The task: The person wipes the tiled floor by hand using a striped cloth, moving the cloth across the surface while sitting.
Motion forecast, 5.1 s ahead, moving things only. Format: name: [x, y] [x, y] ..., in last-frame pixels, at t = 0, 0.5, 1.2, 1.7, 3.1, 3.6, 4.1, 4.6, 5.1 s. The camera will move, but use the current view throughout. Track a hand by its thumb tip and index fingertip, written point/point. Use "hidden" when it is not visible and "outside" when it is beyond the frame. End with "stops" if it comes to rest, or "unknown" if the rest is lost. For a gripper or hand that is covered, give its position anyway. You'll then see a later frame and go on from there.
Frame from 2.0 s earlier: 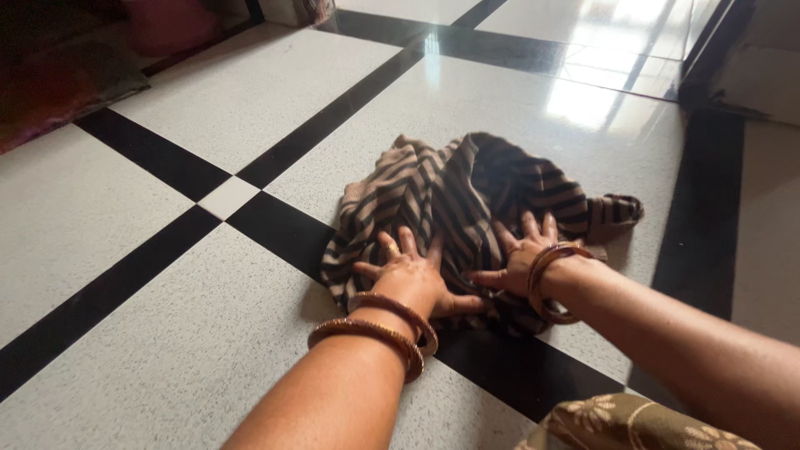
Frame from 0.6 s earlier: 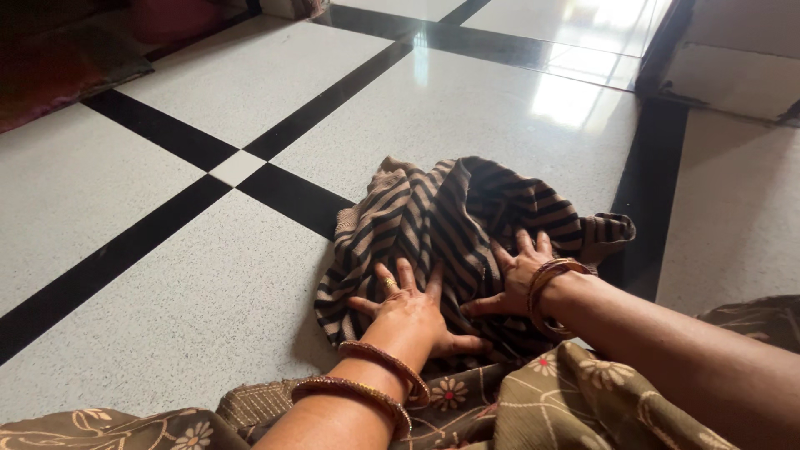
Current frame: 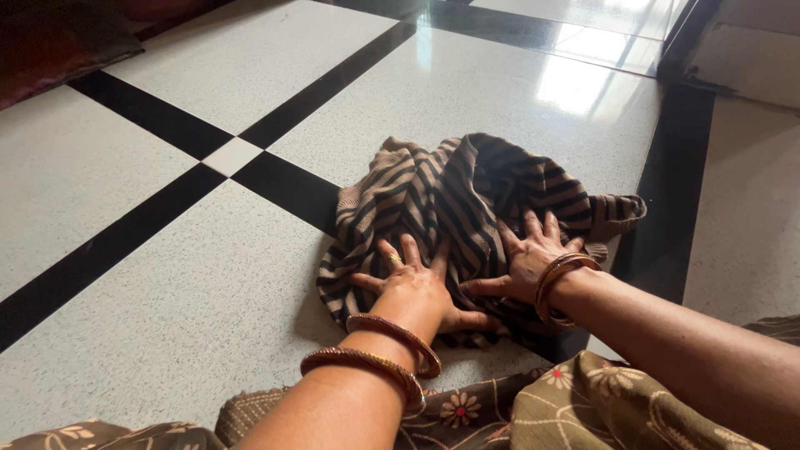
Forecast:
brown and black striped cloth: [460, 231] [461, 232] [462, 238] [470, 242] [694, 284] [670, 277] [484, 210] [422, 176] [514, 83]
left hand: [493, 331]/[443, 250] [494, 330]/[440, 250] [495, 327]/[435, 258] [508, 333]/[444, 261] [693, 372]/[642, 272] [679, 361]/[621, 268] [516, 287]/[456, 238] [382, 213]/[397, 209] [442, 2]/outside
right hand: [467, 295]/[498, 223] [467, 295]/[501, 228] [464, 294]/[497, 233] [472, 295]/[501, 237] [697, 327]/[735, 300] [678, 317]/[710, 288] [518, 244]/[521, 227] [472, 200]/[477, 200] [651, 33]/[618, 35]

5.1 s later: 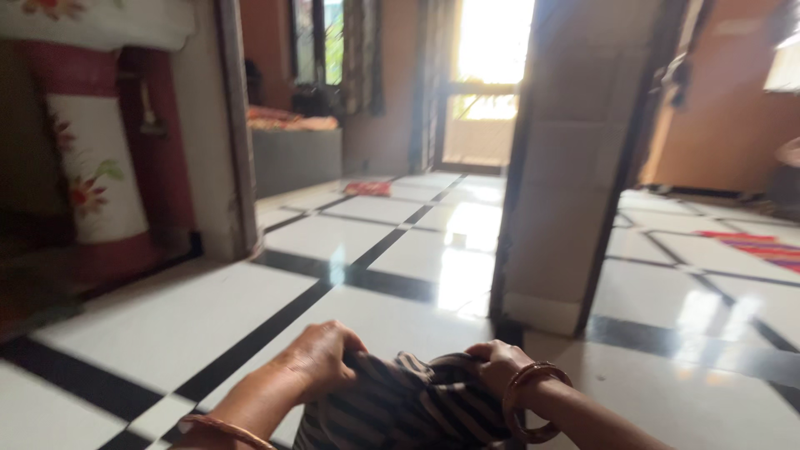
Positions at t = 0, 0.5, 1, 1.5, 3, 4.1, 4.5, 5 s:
brown and black striped cloth: [406, 406] [492, 378] [450, 356] [423, 371] outside outside outside outside
left hand: [355, 376]/[365, 356] [447, 305]/[449, 280] [402, 297]/[398, 268] [371, 329]/[376, 309] outside outside outside outside
right hand: [477, 364]/[463, 359] [592, 324]/[576, 316] [542, 332]/[530, 322] [511, 336]/[516, 344] outside outside outside outside

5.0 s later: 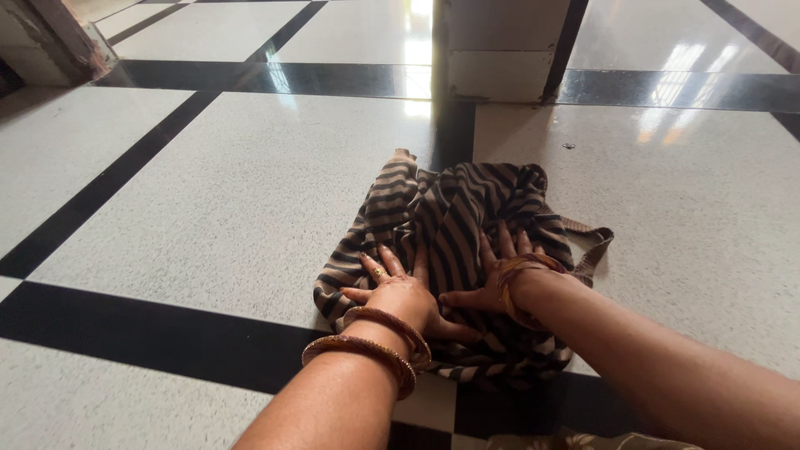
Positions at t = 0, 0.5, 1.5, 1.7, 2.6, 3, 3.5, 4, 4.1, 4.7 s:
right hand: [444, 305]/[480, 235] [437, 302]/[472, 234] [429, 304]/[466, 233] [430, 302]/[468, 233] [430, 299]/[470, 234] [429, 297]/[470, 238] [432, 288]/[473, 232] [450, 276]/[490, 230] [454, 275]/[495, 231] [445, 277]/[487, 221]

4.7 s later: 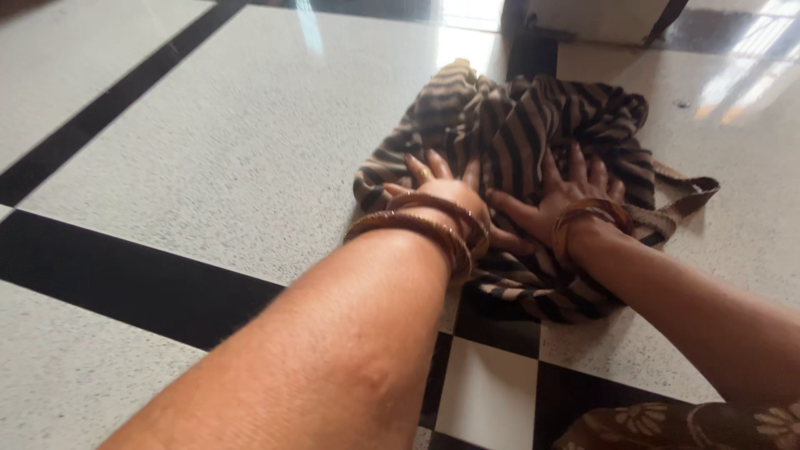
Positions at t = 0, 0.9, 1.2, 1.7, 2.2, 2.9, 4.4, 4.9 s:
brown and black striped cloth: [506, 185] [474, 102] outside outside hidden outside outside outside
right hand: [492, 201]/[548, 145] [497, 117]/[522, 103] outside/[576, 6] outside unknown

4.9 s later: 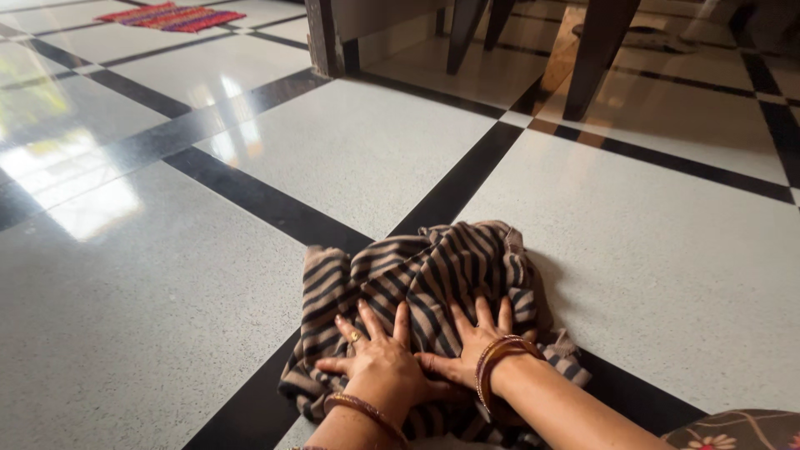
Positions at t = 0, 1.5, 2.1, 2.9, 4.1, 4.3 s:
brown and black striped cloth: [425, 319] [436, 277] [423, 315] [403, 330] [422, 304] [427, 295]
left hand: [459, 396]/[399, 305] [464, 341]/[411, 259] [456, 397]/[401, 298] outside/[374, 337] [445, 377]/[388, 292] [451, 361]/[396, 283]
right hand: [418, 369]/[455, 304] [428, 315]/[459, 262] [435, 372]/[453, 301] [455, 392]/[448, 310] [454, 361]/[459, 292] [455, 351]/[462, 284]

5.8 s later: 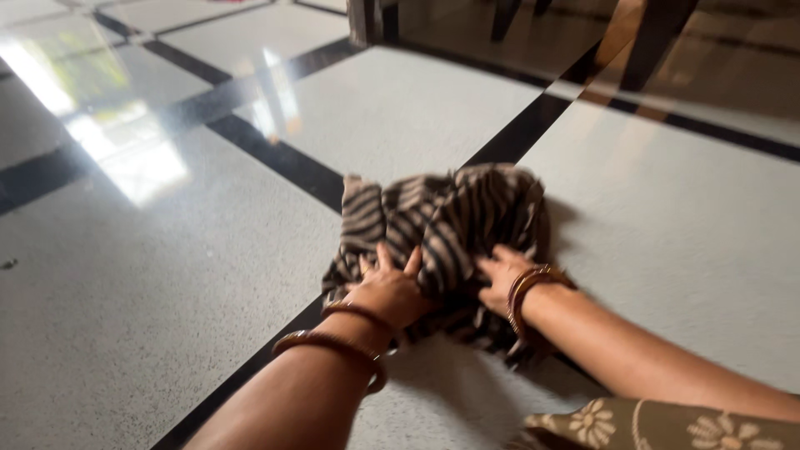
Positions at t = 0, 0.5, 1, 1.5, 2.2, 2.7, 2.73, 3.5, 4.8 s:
brown and black striped cloth: [440, 252] [500, 234] outside outside [661, 94] [709, 125] [711, 131] [574, 163] [541, 218]
left hand: [442, 303]/[415, 248] [393, 119]/[400, 134] unknown
right hand: [485, 293]/[482, 252] [568, 176]/[532, 142] unknown

